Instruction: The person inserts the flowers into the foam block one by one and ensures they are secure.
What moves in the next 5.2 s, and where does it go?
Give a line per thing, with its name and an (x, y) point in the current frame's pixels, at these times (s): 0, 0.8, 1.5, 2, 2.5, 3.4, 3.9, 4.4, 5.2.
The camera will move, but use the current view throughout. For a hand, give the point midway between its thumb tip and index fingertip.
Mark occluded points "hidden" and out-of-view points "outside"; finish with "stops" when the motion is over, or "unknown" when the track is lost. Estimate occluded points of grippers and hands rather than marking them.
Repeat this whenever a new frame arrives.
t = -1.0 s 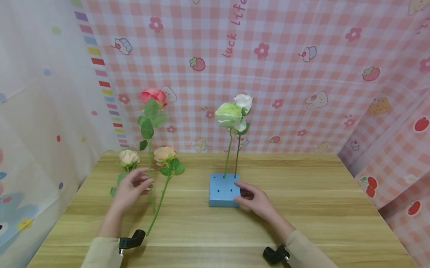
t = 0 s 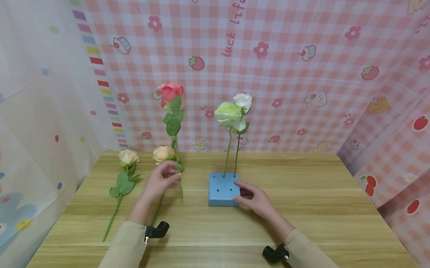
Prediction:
pink rose: (174, 132) (189, 126) (200, 123) (208, 120) (212, 123) (214, 130) (213, 131) stops
left hand: (181, 169) (195, 163) (207, 157) (213, 155) (216, 156) (216, 161) (216, 162) stops

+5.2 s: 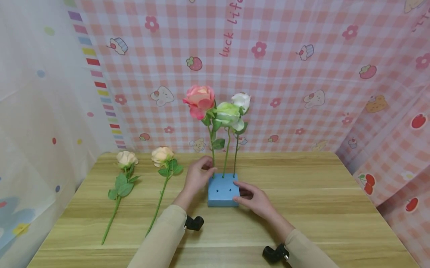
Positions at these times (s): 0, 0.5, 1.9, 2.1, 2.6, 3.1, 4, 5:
left hand: (214, 165) (214, 167) (183, 182) (177, 182) (165, 191) (160, 196) (161, 202) (162, 202)

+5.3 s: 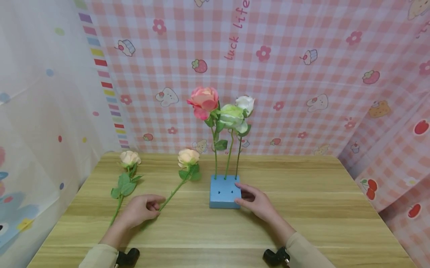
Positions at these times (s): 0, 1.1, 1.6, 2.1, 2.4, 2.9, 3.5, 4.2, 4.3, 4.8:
peach rose: (183, 182) (187, 182) (188, 182) (186, 168) (191, 169) (188, 160) (175, 147) (176, 140) (176, 140) (176, 135)
left hand: (164, 203) (164, 203) (167, 201) (169, 193) (176, 192) (181, 192) (179, 184) (185, 176) (186, 176) (190, 168)

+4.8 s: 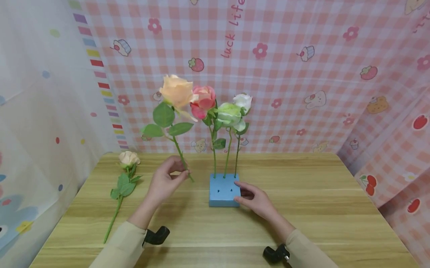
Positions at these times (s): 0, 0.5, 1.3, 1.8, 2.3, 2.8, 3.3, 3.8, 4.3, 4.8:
peach rose: (173, 134) (198, 136) (226, 146) (233, 150) (237, 150) (238, 151) (240, 152) (241, 153) (242, 156) (242, 157)
left hand: (189, 168) (204, 168) (224, 173) (230, 173) (232, 174) (233, 174) (233, 176) (234, 176) (234, 179) (233, 180)

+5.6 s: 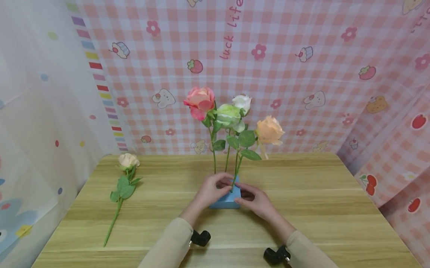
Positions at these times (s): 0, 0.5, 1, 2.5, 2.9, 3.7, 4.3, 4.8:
left hand: (231, 181) (224, 185) (214, 188) (139, 190) (122, 193) (117, 204) (123, 209) (122, 210)

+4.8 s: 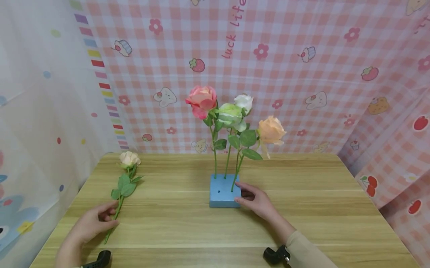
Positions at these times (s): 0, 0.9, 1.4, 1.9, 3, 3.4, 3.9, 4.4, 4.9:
cream rose: (125, 188) (130, 186) (138, 179) (144, 167) (162, 149) (178, 148) (195, 148) (205, 148) (216, 151)
left hand: (123, 208) (125, 207) (133, 201) (144, 194) (168, 185) (182, 181) (197, 179) (210, 178) (218, 177)

